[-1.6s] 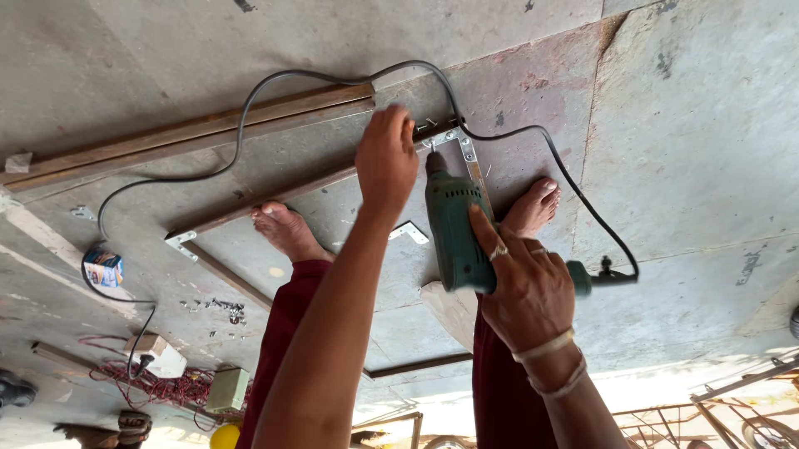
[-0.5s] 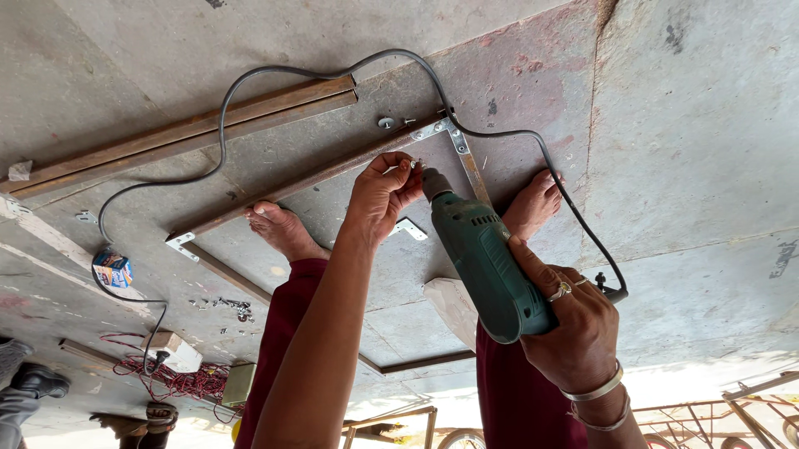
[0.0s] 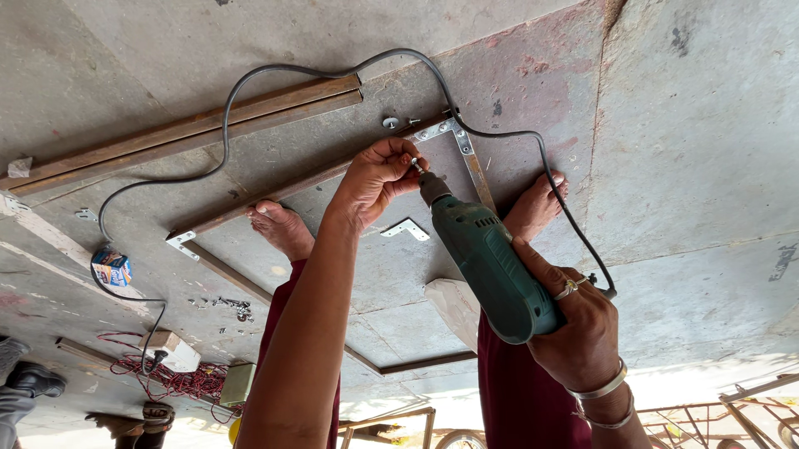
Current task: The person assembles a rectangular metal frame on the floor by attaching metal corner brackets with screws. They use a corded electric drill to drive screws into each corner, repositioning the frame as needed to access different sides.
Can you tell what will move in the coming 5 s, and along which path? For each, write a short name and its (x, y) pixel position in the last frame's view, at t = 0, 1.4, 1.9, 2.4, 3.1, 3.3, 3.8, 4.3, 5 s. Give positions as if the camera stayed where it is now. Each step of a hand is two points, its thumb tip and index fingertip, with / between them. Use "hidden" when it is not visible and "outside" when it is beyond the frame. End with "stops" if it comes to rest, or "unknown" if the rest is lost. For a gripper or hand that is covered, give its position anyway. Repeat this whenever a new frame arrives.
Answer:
teal corded electric drill: (494, 267) (500, 276) (492, 277) (488, 279) (480, 279) (483, 279) (493, 279) (469, 356) (389, 410)
small silver screw: (416, 163) (464, 171) (461, 174) (462, 176) (459, 178) (460, 178) (460, 178) (460, 178) hidden
left hand: (410, 157)/(415, 152) (459, 179)/(463, 178) (505, 235)/(479, 242) (503, 229)/(482, 237) (490, 230)/(487, 241) (490, 225)/(495, 238) (499, 228)/(492, 234) (461, 333)/(445, 294) (352, 419)/(365, 383)
right hand: (502, 305)/(520, 242) (520, 303)/(514, 258) (508, 309)/(508, 259) (514, 315)/(506, 255) (491, 312)/(492, 256) (501, 307)/(495, 253) (516, 314)/(505, 259) (499, 419)/(475, 336) (493, 205)/(497, 191)

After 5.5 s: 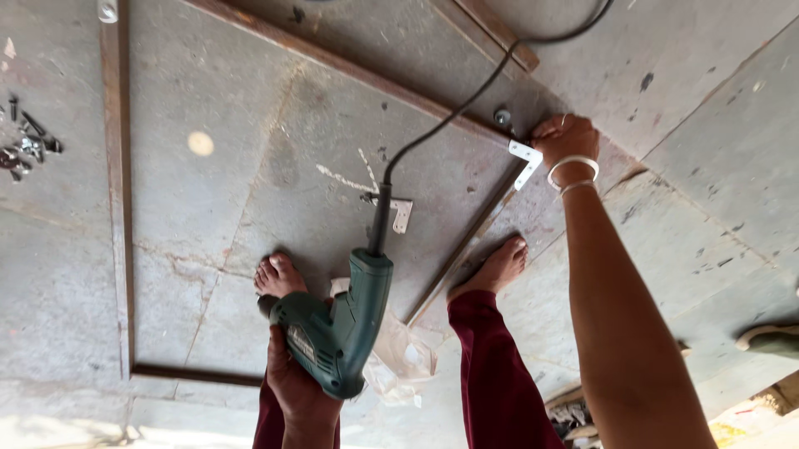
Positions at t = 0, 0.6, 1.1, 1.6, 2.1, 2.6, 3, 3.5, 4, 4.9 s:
teal corded electric drill: (332, 334) (340, 334) (332, 332) (329, 330) (330, 327) (330, 324) (331, 321) stops
handful of screws and washer: (503, 118) (512, 115) (526, 108) (525, 102) (524, 101) (505, 96) (513, 99) (543, 118) (528, 114) hidden
left hand: (273, 333)/(303, 305) (275, 328)/(313, 304) (271, 323)/(306, 302) (268, 320)/(300, 303) (270, 318)/(300, 301) (269, 315)/(300, 299) stops
right hand: (536, 144)/(538, 137) (501, 123)/(524, 109) (523, 114)/(531, 92) (526, 110)/(540, 93) (526, 102)/(533, 95) (512, 96)/(528, 89) (512, 85)/(525, 85) (559, 116)/(558, 101) (515, 124)/(525, 123) (501, 104)/(522, 106)

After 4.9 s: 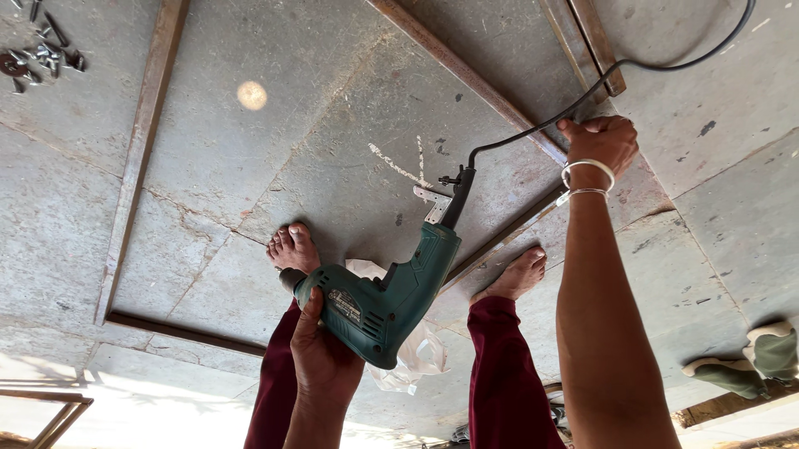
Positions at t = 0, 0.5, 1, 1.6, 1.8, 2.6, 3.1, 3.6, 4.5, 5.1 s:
teal corded electric drill: (372, 309) (369, 310) (367, 303) (308, 322) (319, 330) (390, 355) (525, 362) (759, 401) (92, 361) (221, 243)
L-shaped metal corner bracket: (436, 201) (436, 201) (436, 201) (436, 201) (436, 201) (436, 201) (436, 201) (478, 196) (282, 304) (213, 275)
L-shaped metal corner bracket: hidden hidden hidden hidden hidden hidden hidden hidden (288, 300) (211, 271)
left hand: (310, 294)/(336, 284) (307, 294)/(335, 283) (306, 290)/(320, 278) (260, 308)/(270, 296) (278, 311)/(281, 298) (332, 352)/(356, 309) (438, 281)/(428, 271) (487, 209)/(479, 200) (279, 306)/(281, 304) (219, 288)/(219, 283)
right hand: (561, 123)/(581, 131) (560, 131)/(570, 137) (552, 98)/(564, 102) outside (292, 247)/(305, 224) (362, 374)/(394, 318) (484, 397)/(528, 349) (691, 399)/(775, 350) (133, 383)/(70, 357) (246, 263)/(207, 226)

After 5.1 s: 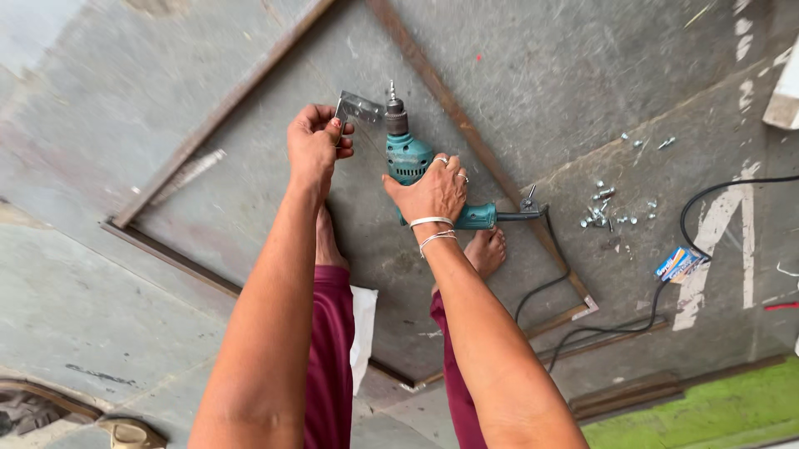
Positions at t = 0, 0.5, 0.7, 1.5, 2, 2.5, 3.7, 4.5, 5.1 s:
teal corded electric drill: (415, 168) (417, 198) stops
L-shaped metal corner bracket: (355, 107) (376, 127) (374, 116) (361, 102) (357, 96) stops
L-shaped metal corner bracket: (362, 111) (379, 128) (376, 118) (374, 112) (367, 114) stops
rectangular brown metal frame: (464, 125) (464, 125) (464, 125) (464, 125) (457, 144) (468, 154) (494, 149) (479, 111) (484, 108)
short brown metal tube: (225, 110) (225, 110) (225, 110) (225, 110) (220, 110) (224, 104) (248, 69) (253, 55) (245, 54)
left hand: (338, 116)/(341, 112) (374, 139)/(362, 125) (365, 126)/(362, 113) (346, 105)/(340, 92) (327, 8)/outside outside outside outside outside
right hand: (384, 182)/(436, 163) (445, 94)/(455, 97) (459, 66)/(453, 57) (544, 156)/(558, 127) (463, 168)/(480, 143) (475, 167)/(483, 157) (403, 83)/(420, 54) (368, 7)/outside (489, 127)/(497, 120)

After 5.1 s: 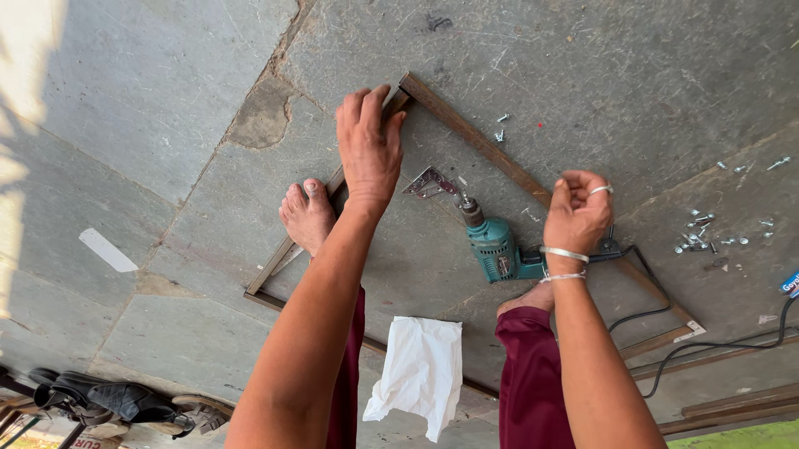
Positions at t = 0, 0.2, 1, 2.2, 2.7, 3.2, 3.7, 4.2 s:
L-shaped metal corner bracket: (427, 178) (427, 178) (418, 164) (415, 95) stops
left hand: (397, 115)/(384, 94) (409, 172)/(401, 165) (423, 178)/(419, 178) (403, 120)/(391, 100) (402, 120)/(390, 102) (404, 117)/(393, 104) (406, 117)/(393, 107) (407, 115)/(394, 97)
right hand: (560, 182)/(567, 175) (521, 246)/(523, 219) (451, 178)/(452, 160) (429, 114)/(437, 96) (426, 109)/(436, 93) stops

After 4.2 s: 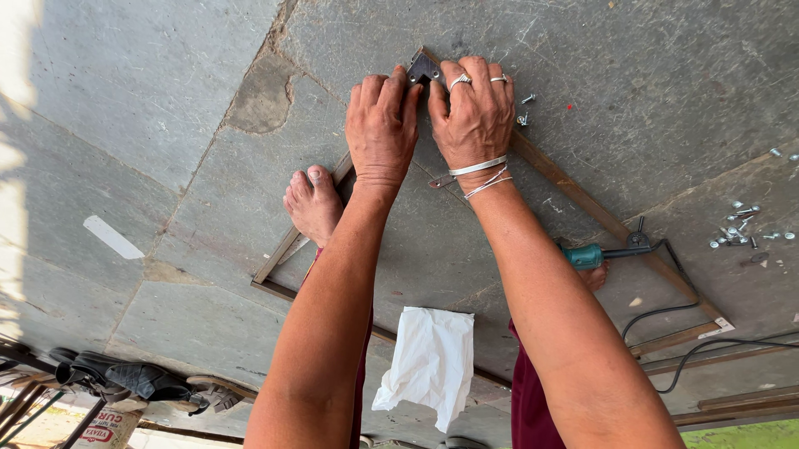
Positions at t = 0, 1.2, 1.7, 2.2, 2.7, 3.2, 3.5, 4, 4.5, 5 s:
teal corded electric drill: (582, 256) (582, 256) (601, 278) outside hidden (655, 412) hidden hidden hidden hidden
L-shaped metal corner bracket: (422, 67) (425, 68) (425, 68) (425, 68) (425, 68) (425, 68) (425, 68) (431, 69) (456, 90) (456, 89)
small silver screw: hidden (523, 120) (493, 130) (461, 141) (445, 170) (444, 179) (452, 181) (457, 120) (439, 99) (443, 86)
left hand: (416, 87)/(401, 67) (438, 166)/(431, 157) (517, 123)/(515, 113) (459, 135)/(458, 129) (432, 155)/(449, 165) (427, 156)/(444, 169) (439, 158)/(455, 169) (410, 110)/(412, 69) (426, 86)/(453, 59) (424, 89)/(455, 63)
right hand: (435, 80)/(447, 63) (542, 291)/(551, 236) (524, 261)/(527, 230) (546, 341)/(557, 276) (587, 371)/(580, 330) (564, 375)/(558, 342) (558, 366)/(577, 305) (527, 313)/(569, 241) (515, 285)/(549, 208) (511, 278)/(547, 193)

